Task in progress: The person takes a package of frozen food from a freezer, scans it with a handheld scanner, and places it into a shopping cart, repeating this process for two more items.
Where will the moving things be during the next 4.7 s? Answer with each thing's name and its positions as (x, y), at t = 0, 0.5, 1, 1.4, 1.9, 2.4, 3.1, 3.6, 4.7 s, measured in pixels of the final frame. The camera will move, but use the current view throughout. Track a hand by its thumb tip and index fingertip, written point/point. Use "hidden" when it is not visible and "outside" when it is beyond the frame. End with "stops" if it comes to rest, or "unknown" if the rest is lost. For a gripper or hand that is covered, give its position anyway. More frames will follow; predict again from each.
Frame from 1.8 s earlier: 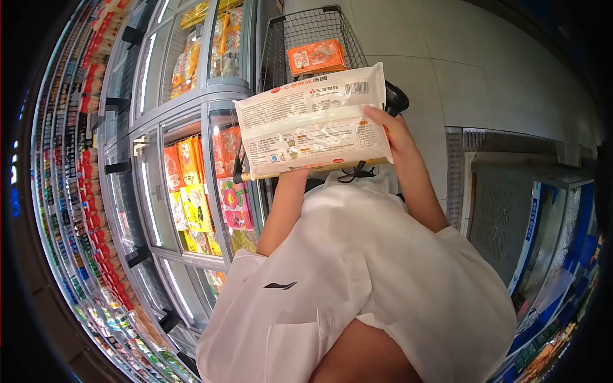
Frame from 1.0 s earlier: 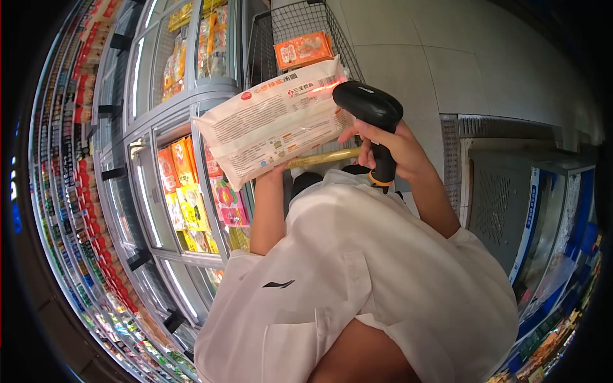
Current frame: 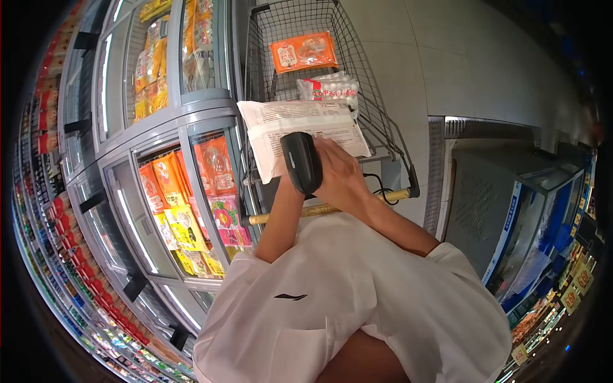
orange frozen dumpling package: (303, 132) (271, 100) (290, 77) (329, 81) (295, 46) stops
black handheld barcode scanner: (302, 163) (294, 106) (320, 71) (359, 89) (373, 102) (380, 113) (324, 210) (328, 225) (455, 161)
sliding glass freezer lid: (134, 218) (134, 218) (134, 218) (134, 218) (134, 218) (134, 218) (134, 218) (145, 219) (196, 216)
left hand: (290, 145)/(303, 137) (288, 102)/(299, 98) (281, 89)/(294, 87) (293, 86)/(297, 86) (282, 44)/(269, 42) (285, 84)/(281, 81) (186, 253)/(182, 259) (148, 220)/(141, 221) (202, 220)/(191, 224)
right hand: (309, 173)/(311, 144) (281, 129)/(291, 104) (299, 90)/(311, 80) (346, 81)/(350, 82) (361, 102)/(365, 102) (372, 112)/(367, 111) (320, 227)/(326, 211) (315, 238)/(328, 229) (441, 158)/(449, 158)

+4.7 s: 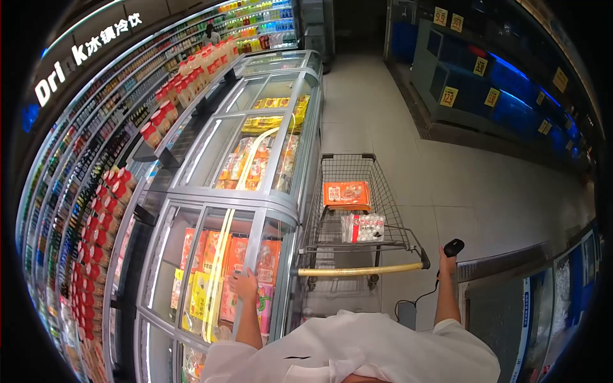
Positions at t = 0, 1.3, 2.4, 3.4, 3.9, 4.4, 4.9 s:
black handheld barcode scanner: (453, 248) (429, 188) (407, 102) (389, 68) (382, 58) (377, 49) (369, 35)
wire shopping cart with yellow handle: (352, 218) (364, 178) (361, 115) (354, 82) (352, 72) (349, 65) (343, 54)
sliding glass freezer lid: (239, 273) (261, 221) hidden hidden hidden hidden hidden
left hand: (249, 270)/(236, 272) (321, 186)/(310, 187) (337, 102)/(330, 104) (339, 67)/(333, 68) (338, 56)/(333, 58) (338, 50)/(335, 51) (342, 40)/(339, 40)
right hand: (441, 247)/(449, 250) (419, 195)/(430, 193) (401, 105)/(408, 106) (384, 70)/(390, 71) (377, 59)/(382, 60) (373, 51)/(378, 51) (367, 36)/(371, 36)

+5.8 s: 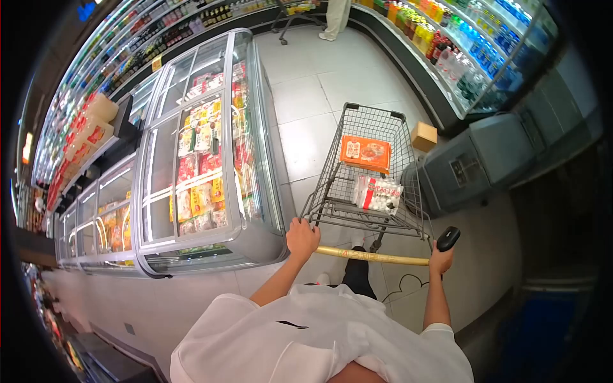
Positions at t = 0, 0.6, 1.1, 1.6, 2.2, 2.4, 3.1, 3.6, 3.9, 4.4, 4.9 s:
black handheld barcode scanner: (447, 239) (425, 128) (396, 71) (365, 34) (344, 23) (338, 21) (328, 22) (317, 28) (310, 28) (312, 23) (334, 28)
wire shopping cart with yellow handle: (369, 182) (347, 100) (323, 60) (308, 36) (291, 26) (287, 24) (278, 26) (265, 27) (262, 25) (270, 17) (295, 25)
sliding glass freezer lid: (199, 163) (199, 163) (199, 163) (199, 163) (199, 163) (199, 163) (214, 60) (210, 69) (189, 78) (183, 79) (182, 82)
left hand: (316, 227)/(307, 227) (302, 128)/(296, 135) (290, 73)/(283, 78) (282, 44)/(278, 48) (271, 33)/(267, 37) (267, 31)/(264, 35) (233, 42)/(228, 45) (214, 56)/(209, 59) (192, 67)/(187, 69) (186, 69)/(182, 75) (278, 25)/(278, 28)
right hand: (436, 242)/(449, 243) (415, 132)/(432, 133) (387, 74)/(397, 74) (361, 39)/(367, 36) (341, 28)/(346, 25) (334, 26)/(339, 24) (325, 26)/(330, 24) (318, 29)/(320, 28) (308, 30)/(313, 30) (312, 24)/(314, 23) (332, 29)/(335, 27)

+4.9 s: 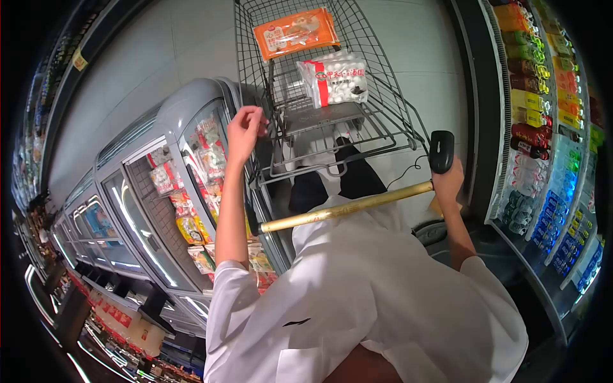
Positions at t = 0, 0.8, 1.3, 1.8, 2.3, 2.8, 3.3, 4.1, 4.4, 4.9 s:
black handheld barcode scanner: (442, 152) (442, 156) (479, 153) (373, 234) (161, 291) (191, 292) (193, 285) (164, 268) (143, 275) (177, 228)
white and red bag of rice balls: (338, 80) (340, 85) (353, 96) (287, 172) (154, 227) (190, 219) (191, 211) (183, 238) (176, 238) (174, 190)
left hand: (260, 111)/(262, 113) (342, 83)/(335, 81) (346, 105)/(341, 93) (228, 239)/(236, 204) (162, 273)/(163, 255) (178, 263)/(181, 249) (174, 239)/(176, 232) (167, 262)/(167, 243) (166, 257)/(171, 239) (158, 207)/(157, 202)
right hand: (435, 162)/(445, 158) (435, 166)/(445, 151) (463, 164)/(471, 164) (327, 265)/(342, 211) (177, 296)/(166, 295) (207, 308)/(194, 293) (202, 301)/(202, 286) (185, 282)/(178, 274) (158, 284)/(149, 262) (184, 242)/(183, 234)

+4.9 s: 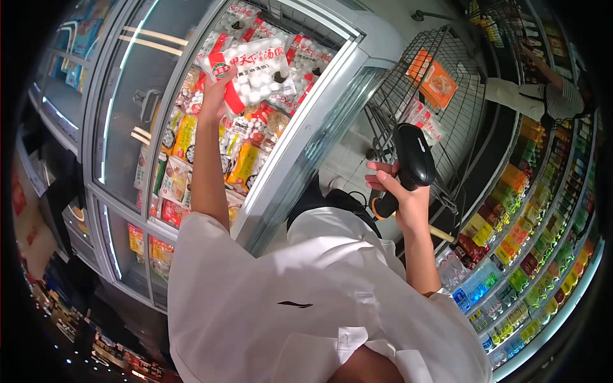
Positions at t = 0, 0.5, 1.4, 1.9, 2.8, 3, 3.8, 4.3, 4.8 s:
black handheld barcode scanner: (412, 161) (409, 156) (387, 155) (386, 155) (460, 220) (465, 223) (472, 223) (482, 229) (498, 244)
white and red bag of rice balls: (424, 124) (424, 124) (424, 124) (424, 124) (424, 124) (424, 124) (425, 132) (431, 135) (486, 196)
left hand: (237, 70)/(234, 62) (287, 81)/(278, 71) (291, 61)/(294, 55) (291, 110)/(298, 95) (420, 125)/(414, 130) (458, 162)/(454, 154) (428, 142)/(434, 128) (429, 143)/(430, 130) (500, 221)/(500, 202)
right hand: (381, 175)/(391, 167) (383, 166)/(389, 159) (361, 167)/(364, 158) (361, 170)/(362, 160) (455, 238)/(454, 227) (460, 233)/(460, 226) (471, 226)/(470, 221) (478, 233)/(478, 229) (488, 250)/(491, 241)

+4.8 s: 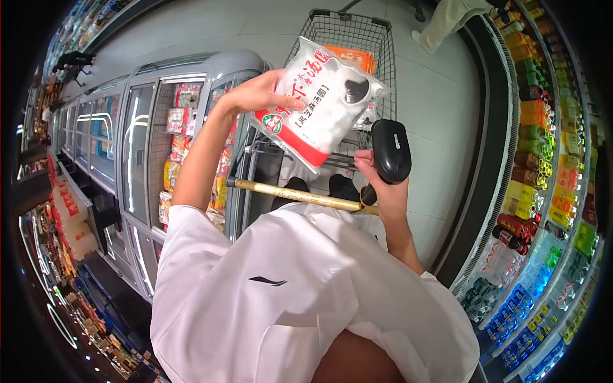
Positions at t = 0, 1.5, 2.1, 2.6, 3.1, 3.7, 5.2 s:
black handheld barcode scanner: (390, 151) (168, 217) (163, 180) (164, 171) (160, 161) (168, 164) (226, 120)
white and red bag of rice balls: (317, 103) (183, 153) (180, 136) (181, 139) (178, 143) (184, 155) (243, 99)
left hand: (303, 108)/(307, 91) (177, 157)/(183, 147) (191, 150)/(198, 141) (193, 146)/(199, 137) (188, 146)/(193, 137) (162, 162)/(173, 148) (244, 102)/(243, 91)
right hand: (359, 166)/(364, 152) (175, 216)/(165, 208) (157, 200)/(166, 193) (154, 183)/(166, 174) (155, 182)/(164, 171) (171, 177)/(168, 167) (214, 135)/(223, 132)

